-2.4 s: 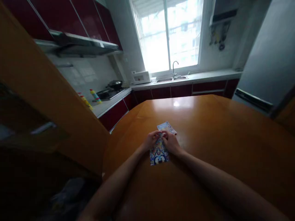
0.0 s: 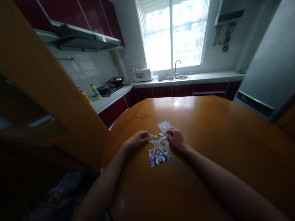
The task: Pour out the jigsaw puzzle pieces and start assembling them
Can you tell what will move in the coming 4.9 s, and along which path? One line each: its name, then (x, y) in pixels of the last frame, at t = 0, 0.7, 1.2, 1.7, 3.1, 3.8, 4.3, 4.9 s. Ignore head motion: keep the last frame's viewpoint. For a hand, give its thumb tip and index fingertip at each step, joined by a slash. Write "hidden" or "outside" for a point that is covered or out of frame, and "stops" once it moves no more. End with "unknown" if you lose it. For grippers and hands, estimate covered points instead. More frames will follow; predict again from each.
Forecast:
left hand: (151, 140)/(149, 139) (154, 144)/(153, 142) (156, 140)/(158, 140) (156, 142)/(155, 142) (152, 141)/(153, 141) (154, 142)/(153, 142) (154, 137)/(156, 137) (155, 149)/(155, 145)
right hand: (169, 134)/(166, 135) (165, 138)/(161, 138) (160, 142)/(157, 141) (164, 137)/(162, 139) (174, 132)/(169, 131) (183, 126)/(179, 124) (177, 128)/(173, 128) (170, 134)/(166, 134)

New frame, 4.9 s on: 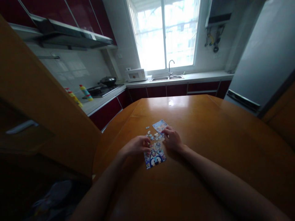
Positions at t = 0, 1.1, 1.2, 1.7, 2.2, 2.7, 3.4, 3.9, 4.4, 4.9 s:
left hand: (151, 150)/(150, 146) (151, 144)/(154, 144) (153, 144)/(155, 144) (155, 141)/(155, 142) (154, 135)/(156, 136) (152, 146)/(149, 146) (151, 157)/(151, 149) (154, 142)/(157, 143) (159, 137)/(157, 137) (158, 137)/(159, 135)
right hand: (166, 134)/(161, 135) (159, 146)/(157, 144) (159, 146)/(156, 143) (159, 141)/(157, 143) (159, 138)/(157, 138) (163, 137)/(159, 135) (156, 159)/(159, 147) (159, 141)/(158, 144) (157, 138)/(159, 139) (159, 135)/(160, 139)

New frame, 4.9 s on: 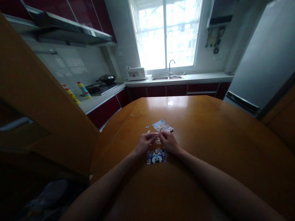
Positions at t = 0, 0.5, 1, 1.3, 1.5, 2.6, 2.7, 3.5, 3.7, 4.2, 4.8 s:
left hand: (158, 137)/(159, 135) (158, 136)/(157, 136) (152, 135)/(154, 135) (158, 140)/(160, 136) (158, 138)/(159, 136) (149, 133)/(152, 134) (150, 134)/(154, 134) (152, 137)/(154, 137) (157, 156)/(158, 151) (154, 155)/(156, 152) (156, 144)/(158, 145)
right hand: (158, 134)/(160, 139) (156, 137)/(156, 138) (163, 132)/(160, 132) (167, 133)/(162, 132) (166, 134)/(162, 134) (172, 130)/(168, 130) (171, 130)/(167, 131) (160, 163)/(158, 152) (160, 163)/(159, 153) (166, 143)/(164, 144) (165, 149)/(161, 146)

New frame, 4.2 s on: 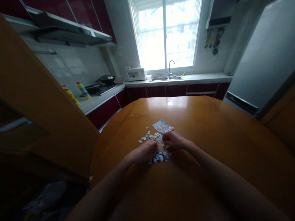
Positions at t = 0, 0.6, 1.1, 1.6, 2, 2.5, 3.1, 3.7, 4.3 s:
blue cartoon jigsaw puzzle pieces: (158, 155) (158, 149) (158, 146) (157, 145) (158, 144) (159, 144) stops
left hand: (154, 156)/(156, 152) (156, 144)/(158, 145) (159, 139)/(157, 140) (155, 136)/(155, 135) (151, 137)/(155, 135) (155, 149)/(154, 149) (161, 146)/(162, 144) (163, 141)/(161, 139) (159, 137)/(159, 139)
right hand: (166, 144)/(164, 144) (165, 149)/(161, 146) (158, 142)/(158, 144) (159, 137)/(158, 138) (166, 133)/(164, 129) (164, 142)/(169, 141) (165, 146)/(164, 143) (160, 139)/(163, 141) (163, 132)/(165, 138)

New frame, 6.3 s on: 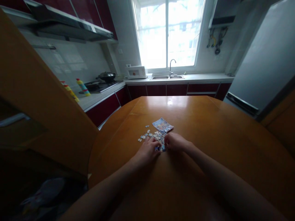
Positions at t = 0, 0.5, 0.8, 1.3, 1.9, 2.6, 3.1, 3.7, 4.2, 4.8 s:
left hand: (159, 152)/(161, 149) (155, 152)/(159, 148) (154, 153)/(158, 150) (158, 148)/(159, 151) (154, 135)/(156, 134) (156, 140)/(157, 143) (155, 146)/(157, 143) (154, 146)/(154, 148) (146, 129)/(147, 126) (149, 130)/(150, 127)
right hand: (168, 147)/(166, 146) (168, 151)/(167, 150) (166, 151)/(164, 148) (164, 147)/(162, 147) (164, 134)/(161, 135) (165, 150)/(164, 151) (164, 143)/(163, 143) (165, 150)/(164, 150) (168, 132)/(166, 132) (168, 126)/(169, 125)

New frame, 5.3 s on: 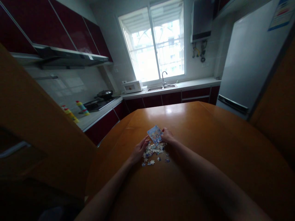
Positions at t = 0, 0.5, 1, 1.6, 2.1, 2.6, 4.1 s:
blue cartoon jigsaw puzzle pieces: (154, 152) (147, 152) (130, 153) (130, 153) (130, 153) (130, 154) (159, 159)
printed puzzle pouch: (155, 134) (171, 130) (158, 136) (145, 138) (145, 138) (145, 138) (183, 129)
left hand: (147, 142)/(148, 137) (173, 153)/(175, 145) (145, 148)/(147, 142) (173, 146)/(172, 139) (175, 146)/(173, 139) (125, 138)/(127, 137) (149, 162)/(148, 152)
right hand: (162, 136)/(162, 133) (175, 132)/(175, 127) (164, 136)/(163, 131) (179, 144)/(178, 138) (184, 147)/(184, 139) (156, 157)/(155, 154) (182, 136)/(181, 135)

